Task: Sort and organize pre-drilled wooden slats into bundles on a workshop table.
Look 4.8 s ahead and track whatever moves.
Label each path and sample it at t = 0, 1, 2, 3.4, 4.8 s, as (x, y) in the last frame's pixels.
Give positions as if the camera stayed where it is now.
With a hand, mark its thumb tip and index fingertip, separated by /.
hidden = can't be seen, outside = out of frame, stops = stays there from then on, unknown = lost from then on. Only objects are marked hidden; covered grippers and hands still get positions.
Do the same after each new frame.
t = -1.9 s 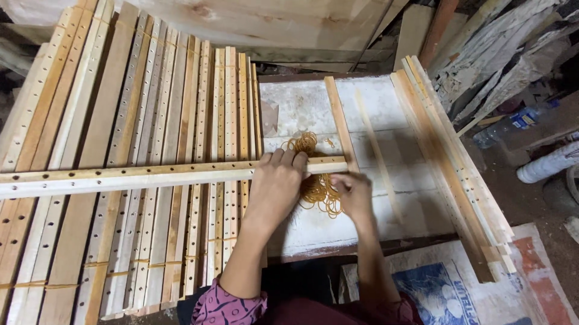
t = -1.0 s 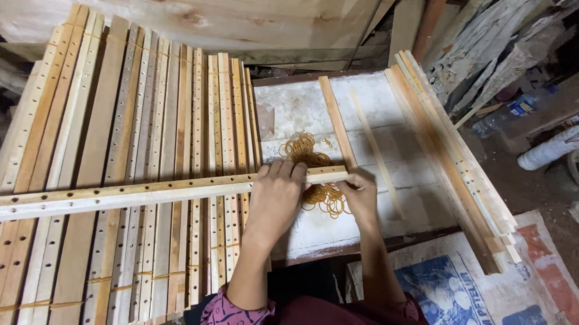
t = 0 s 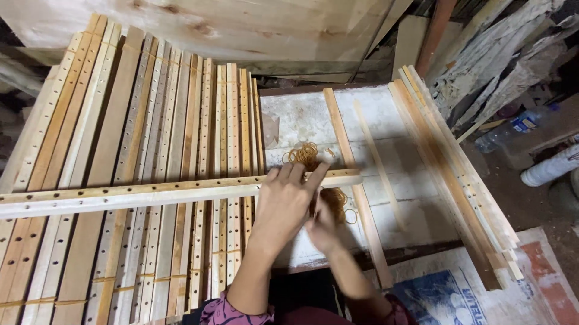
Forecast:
pair of drilled wooden slats (yellow and pale): (176, 191) (170, 193) (319, 125) (181, 175) (180, 179)
orange rubber band: (318, 197) (330, 201) hidden (29, 184) (26, 185)
left hand: (315, 192)/(322, 172) (312, 204)/(313, 188) (328, 192)/(325, 176) (318, 181)/(316, 162) (315, 182)/(311, 168)
right hand: (300, 219)/(298, 198) (331, 209)/(330, 187) (330, 208)/(321, 197) (341, 163)/(369, 150) (350, 180)/(352, 176)

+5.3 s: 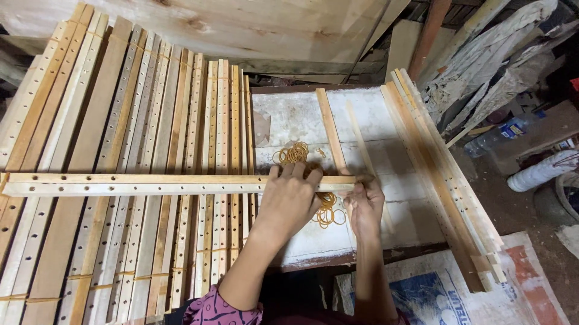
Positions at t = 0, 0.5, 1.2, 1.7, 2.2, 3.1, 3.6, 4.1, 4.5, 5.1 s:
pair of drilled wooden slats (yellow and pale): (172, 184) (170, 185) (168, 181) (166, 183) (164, 191) (259, 142) (225, 156) (228, 155) (208, 153) (197, 144)
orange rubber band: (356, 188) (351, 187) (326, 216) (333, 195) (330, 209) hidden hidden hidden hidden hidden
left hand: (314, 201)/(315, 183) (324, 202)/(318, 191) (307, 188)/(327, 179) (310, 193)/(324, 188) (309, 215)/(319, 203) (287, 238)/(305, 234) (221, 239)/(237, 225) (195, 237)/(212, 209) (227, 230)/(231, 207) (419, 215)/(430, 201)
right hand: (350, 187)/(357, 179) (363, 181)/(357, 176) (311, 241)/(298, 253) (381, 201)/(373, 191) (338, 220)/(341, 190) (301, 247)/(298, 228) (221, 274)/(220, 243) (222, 263)/(219, 250) (240, 262)/(238, 257) (453, 177)/(467, 172)

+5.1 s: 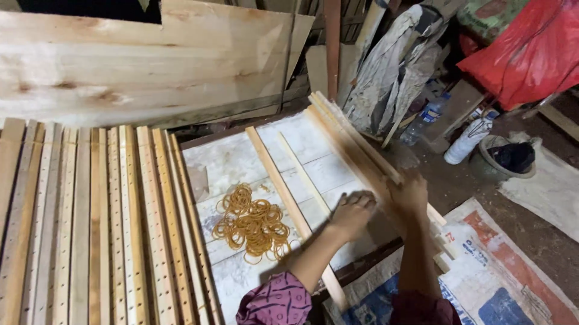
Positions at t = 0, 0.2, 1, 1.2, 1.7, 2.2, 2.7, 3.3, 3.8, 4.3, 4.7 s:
pair of drilled wooden slats (orange and whitish): hidden hidden hidden hidden hidden hidden hidden (337, 173) (338, 176) (332, 190) (326, 210)
bunch of loose wooden slats: (378, 173) (372, 166) (368, 162) (366, 162) (361, 167) (341, 183) (341, 189) (333, 191) (339, 196) stops
left hand: (369, 221)/(374, 204) (367, 219)/(377, 197) (360, 215)/(368, 186) (361, 217)/(368, 187) (359, 212)/(355, 195) (340, 215)/(340, 202) (336, 215)/(345, 201) (350, 207)/(342, 200) (348, 194)/(321, 189) (331, 194)/(328, 189) (326, 205)/(321, 202)
right hand: (385, 176)/(395, 168) (374, 184)/(388, 178) (359, 173)/(387, 161) (359, 176)/(381, 162) (349, 181)/(372, 171) (338, 181)/(350, 181) (343, 181)/(351, 186) (349, 175)/(356, 188) (345, 183)/(348, 173) (332, 201)/(334, 201) (323, 221)/(329, 212)

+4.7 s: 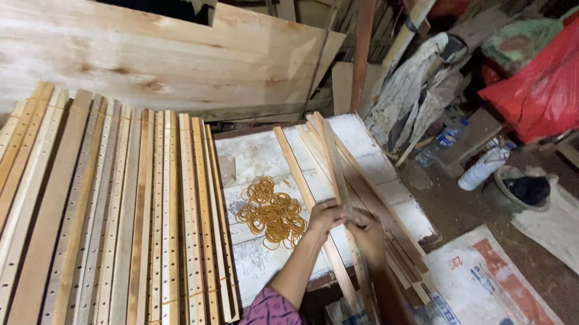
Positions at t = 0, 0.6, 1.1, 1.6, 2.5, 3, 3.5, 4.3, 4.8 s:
pair of drilled wooden slats (orange and whitish): (345, 208) (312, 196) (288, 194) (289, 195) (325, 170) (154, 221) (142, 233) (136, 252) (134, 245)
left hand: (345, 204)/(339, 201) (316, 220)/(314, 208) (295, 220)/(289, 208) (295, 222)/(290, 209) (293, 179)/(295, 178) (149, 226)/(148, 226) (148, 248)/(133, 230) (259, 223)/(268, 206) (260, 218)/(255, 203)
right hand: (342, 216)/(347, 210) (313, 234)/(317, 215) (293, 234)/(292, 217) (292, 233)/(289, 220) (393, 162)/(391, 151) (306, 182)/(305, 180) (303, 187)/(293, 178) (297, 209)/(299, 195) (296, 210)/(292, 210)

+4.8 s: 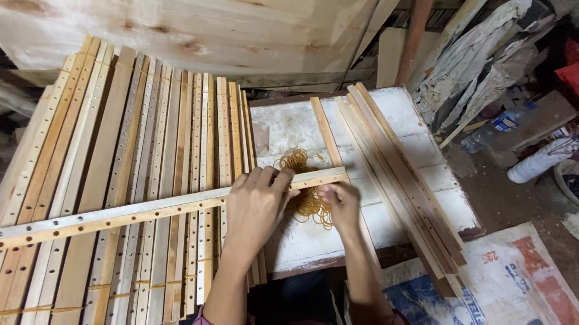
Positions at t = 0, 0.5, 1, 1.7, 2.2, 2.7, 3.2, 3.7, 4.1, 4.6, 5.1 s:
pair of drilled wooden slats (orange and whitish): (172, 207) (159, 211) (164, 209) (161, 206) (153, 209) (162, 209) (164, 213) (162, 203) (161, 203) (167, 216) (161, 222)
orange rubber band: hidden hidden hidden hidden hidden (334, 198) (341, 192) (314, 189) (297, 221) (323, 194) (318, 211)
left hand: (293, 193)/(289, 177) (296, 199)/(291, 183) (296, 199)/(292, 183) (298, 196)/(292, 176) (299, 198)/(294, 179) (299, 201)/(294, 182) (303, 205)/(294, 185) (294, 195)/(292, 183) (272, 195)/(307, 165) (310, 202)/(302, 185) (300, 218)/(294, 204)
right hand: (328, 188)/(323, 186) (309, 189)/(313, 181) (322, 190)/(329, 189) (313, 189)/(318, 175) (304, 188)/(310, 171) (339, 194)/(336, 192) (338, 197)/(330, 180) (301, 209)/(319, 188) (296, 251)/(289, 258) (370, 206)/(357, 205) (324, 222)/(326, 200)

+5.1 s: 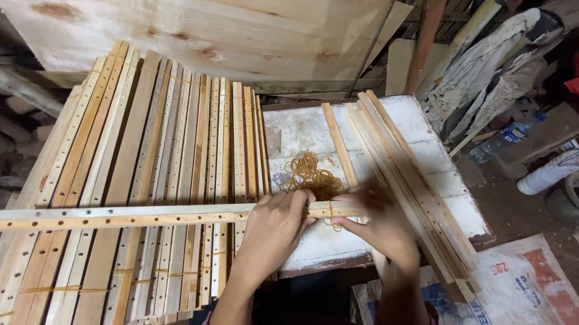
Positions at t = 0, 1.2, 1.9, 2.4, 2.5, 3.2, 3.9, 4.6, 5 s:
pair of drilled wooden slats (orange and whitish): (181, 215) (310, 149) (342, 154) (321, 182) (284, 180) (180, 190) (184, 193) (195, 193) (204, 194)
orange rubber band: (330, 209) (335, 235) (331, 242) (242, 229) (228, 227) (37, 199) (42, 201) (43, 197) (53, 198)
orange rubber band: hidden hidden hidden hidden hidden hidden hidden (374, 188) (350, 191)
left hand: (314, 215)/(308, 201) (331, 207)/(327, 193) (335, 224)/(336, 202) (236, 209)/(259, 185) (212, 196)/(224, 174) (314, 193)/(307, 172) (300, 182)/(301, 170) (316, 190)/(310, 177) (327, 195)/(317, 181)
right hand: (336, 221)/(337, 200) (334, 246)/(324, 239) (341, 221)/(337, 225) (430, 163)/(430, 152) (429, 166)/(423, 162) (355, 178)/(364, 163) (305, 176)/(300, 180) (367, 196)/(379, 190) (336, 199)/(343, 178)

